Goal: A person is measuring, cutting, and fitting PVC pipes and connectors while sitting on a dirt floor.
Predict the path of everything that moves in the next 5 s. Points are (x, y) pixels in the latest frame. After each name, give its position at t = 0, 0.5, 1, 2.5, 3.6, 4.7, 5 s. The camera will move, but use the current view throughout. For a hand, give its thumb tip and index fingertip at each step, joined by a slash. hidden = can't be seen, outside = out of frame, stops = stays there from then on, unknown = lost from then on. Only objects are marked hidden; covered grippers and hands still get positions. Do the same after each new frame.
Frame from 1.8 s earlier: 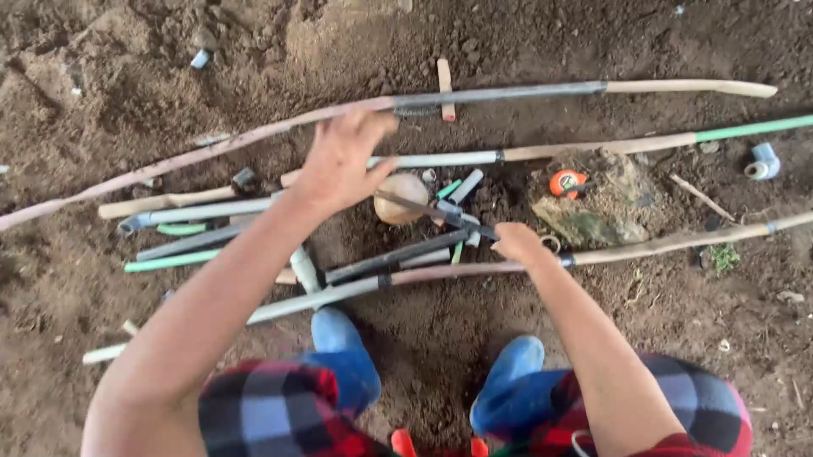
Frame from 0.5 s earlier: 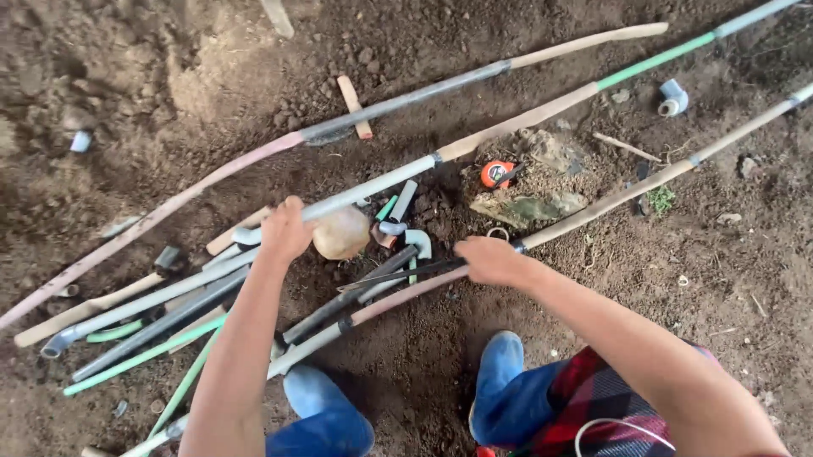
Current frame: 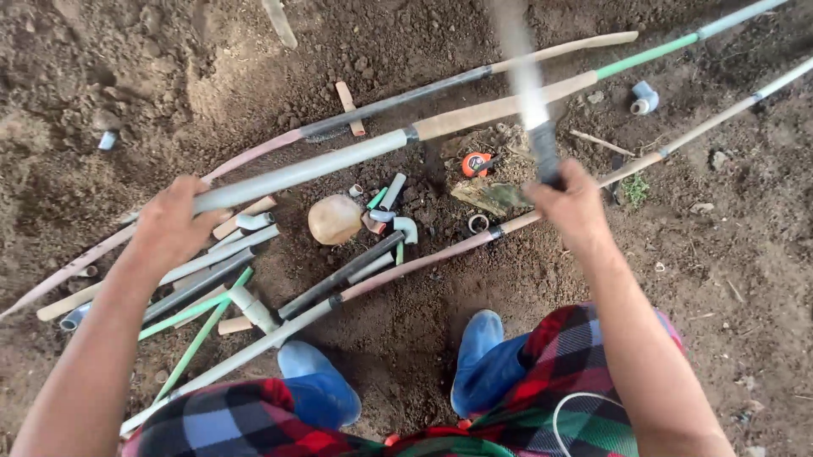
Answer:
hacksaw blade with black taped handle: (527, 89) (548, 96) (414, 74) (595, 26) (576, 44) (589, 57) (478, 52)
tan pipe joined to a pale grey section: (426, 128) (402, 194) (245, 230) (232, 266) (223, 292) (209, 246) (205, 275)
long green, white and pink pipe: (718, 25) (703, 61) (651, 40) (571, 35) (557, 53) (533, 123) (549, 120)
left hand: (219, 213)/(202, 198) (133, 322)/(109, 290) (221, 287)/(190, 248) (223, 306)/(212, 294) (286, 227)/(295, 207) (240, 242)/(246, 207) (267, 237)/(261, 222)
right hand: (528, 190)/(540, 186) (507, 143)/(506, 137) (371, 155)/(365, 151) (533, 63)/(542, 49) (522, 80)/(527, 64) (564, 84)/(560, 74) (453, 69)/(448, 58)

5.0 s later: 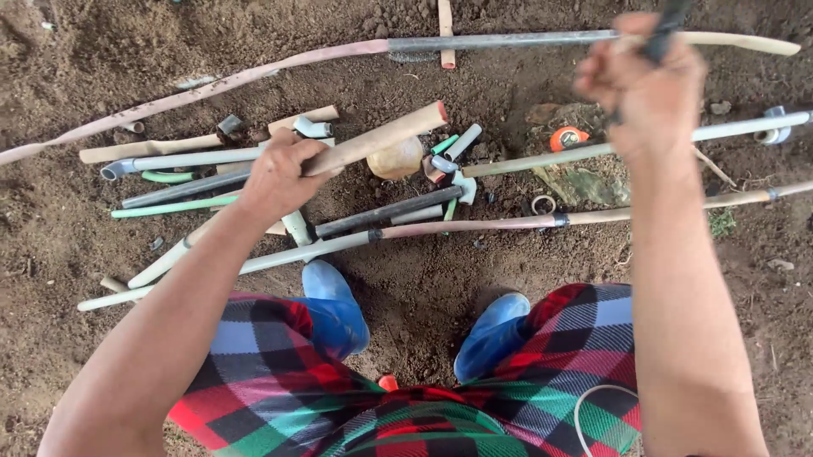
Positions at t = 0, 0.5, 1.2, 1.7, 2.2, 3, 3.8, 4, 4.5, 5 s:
hacksaw blade with black taped handle: (667, 25) (471, 37) (464, 38) (467, 23) (455, 25) (408, 90) (381, 134) (375, 139) (375, 130) (435, 88)
tan pipe joined to a pale grey section: (260, 193) (262, 219) (258, 230) (272, 79) (254, 134) (230, 210) (220, 222) (218, 219) (216, 218) (205, 212)
left hand: (329, 168)/(326, 150) (353, 180)/(342, 173) (403, 183)/(392, 146) (284, 88)/(273, 41) unknown
right hand: (620, 38)/(624, 22) (430, 135)/(440, 106) (436, 144)/(439, 123) (508, 132)/(493, 98) (510, 164)/(506, 128) (465, 192)/(458, 164) (448, 228)/(440, 193) (445, 233)/(435, 200) (435, 226)/(425, 198) (484, 183)/(479, 154)

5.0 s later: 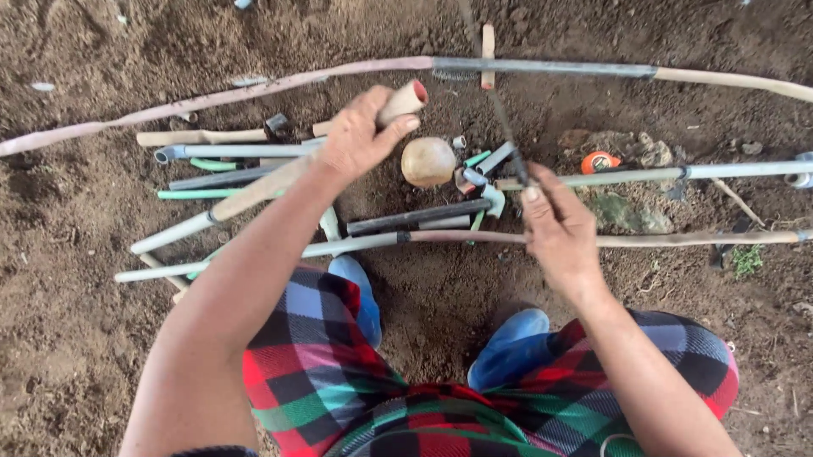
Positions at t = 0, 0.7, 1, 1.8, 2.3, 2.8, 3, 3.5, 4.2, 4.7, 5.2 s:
hacksaw blade with black taped handle: (498, 102) (498, 104) (476, 114) (453, 135) (453, 157) (466, 169) (491, 104) (663, 65) (601, 73) (578, 107) (703, 112)
tan pipe joined to a pale grey section: (260, 190) (53, 211) (81, 221) (131, 239) stops
straight grey PVC pipe: (260, 151) (260, 151) (260, 151) (260, 151) (265, 155) (265, 162) (283, 152) (336, 136) (385, 176) (385, 171) (331, 180)
grey PVC elbow connector: (168, 154) (168, 154) (168, 154) (168, 154) (159, 155) (162, 168) (187, 163) (110, 95) (185, 183) (194, 183) (119, 195)
left hand: (413, 118)/(401, 107) (182, 103)/(181, 113) unknown
right hand: (534, 193)/(528, 167) (545, 213)/(546, 191) (529, 215)/(535, 191) (498, 213)/(503, 197) (498, 233)/(503, 212) (506, 239)/(517, 217) (525, 213)/(537, 199) (581, 155)/(562, 145) (547, 152)/(550, 176) (556, 151)/(550, 172) (636, 132)/(614, 145)

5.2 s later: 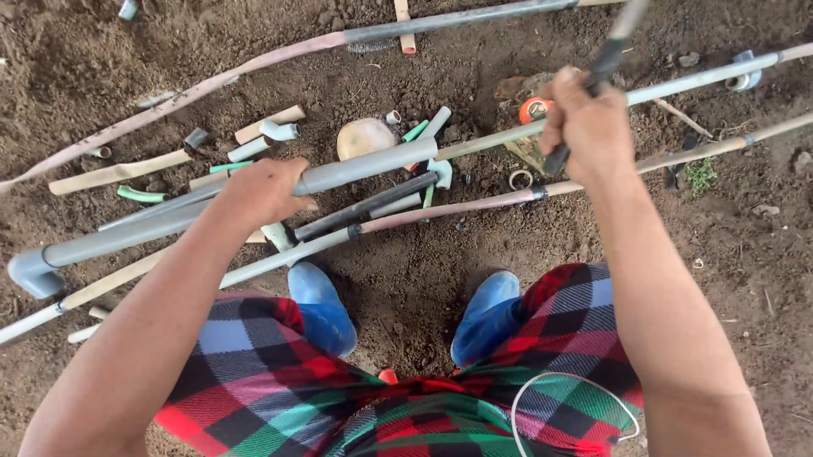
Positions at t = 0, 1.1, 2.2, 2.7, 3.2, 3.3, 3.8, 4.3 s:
hacksaw blade with black taped handle: (619, 36) (560, 15) (557, 44) (548, 46) (653, 86) (732, 165) (632, 239) (632, 239)
long green, white and pink pipe: (667, 88) (721, 64) (724, 69) (720, 72) (712, 86) (709, 89) (708, 87) (715, 86)
straight grey PVC pipe: (254, 201) (277, 220) (296, 205) (302, 204) (296, 217) (298, 217) (301, 227) (310, 229)
grey PVC elbow connector: (33, 272) (78, 295) (87, 294) (70, 303) (57, 318) (61, 309) (53, 320) (54, 322)
left hand: (310, 204)/(301, 186) (339, 219)/(330, 179) (351, 210)/(346, 172) (372, 207)/(366, 168) (371, 213)/(360, 173) (371, 217)/(361, 178) (382, 220)/(371, 179) (389, 231)/(385, 189)
right hand: (563, 70)/(545, 89) (515, 90)/(511, 95) (519, 107)/(513, 111) (513, 116)/(510, 118) (622, 90)/(616, 78) (703, 159)/(711, 148) (659, 161)/(671, 161) (630, 103)/(636, 123)

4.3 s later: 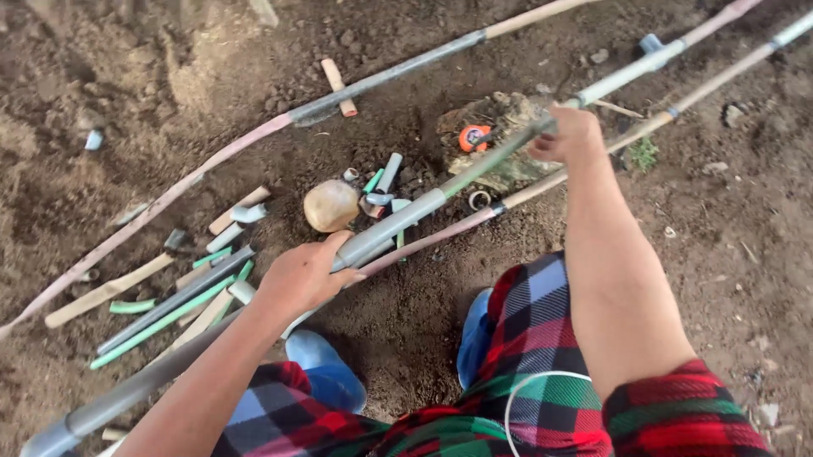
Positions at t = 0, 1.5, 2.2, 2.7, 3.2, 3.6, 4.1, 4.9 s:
long green, white and pink pipe: (616, 80) (622, 44) (642, 46) (603, 73) (592, 83) (579, 83) (594, 78) (641, 59)
straight grey PVC pipe: (286, 292) (380, 212) (371, 234) (400, 223) (387, 215) (396, 208) (390, 199) (387, 200)
grey PVC elbow connector: (48, 442) (212, 355) (258, 339) (286, 329) (278, 309) (281, 298) (262, 286) (249, 279)
left hand: (357, 277)/(346, 239) (442, 198)/(429, 155) (351, 275)/(347, 247) (384, 262)/(372, 253) (318, 264)/(315, 259) (317, 247)/(328, 261) (261, 262)/(295, 219) (236, 275)/(264, 257)
right hand: (554, 109)/(568, 123) (557, 77)/(559, 74) (594, 81)/(586, 82) (581, 83)/(576, 79) (600, 85)/(589, 80) (607, 82)/(577, 80) (595, 85)/(586, 80) (602, 75)/(587, 77)

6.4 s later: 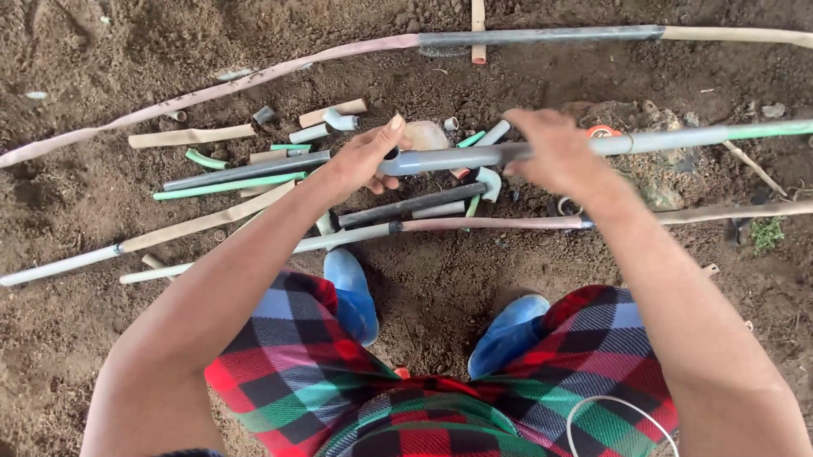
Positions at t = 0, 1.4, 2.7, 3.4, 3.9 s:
long green, white and pink pipe: (775, 128) (747, 132) (698, 151) (747, 137) (799, 134)
straight grey PVC pipe: (508, 154) (539, 143) (526, 153) (511, 159) (513, 162)
grey PVC elbow connector: (398, 161) (324, 106) (416, 183) stops
left hand: (404, 121)/(410, 145) (321, 89)/(309, 93) (316, 157)/(309, 133) (325, 164)/(319, 138) (341, 171)/(335, 147)
right hand: (516, 166)/(502, 116) (461, 145)/(467, 139) (464, 163)/(464, 152) (621, 134)/(623, 112) (673, 144)/(681, 130)

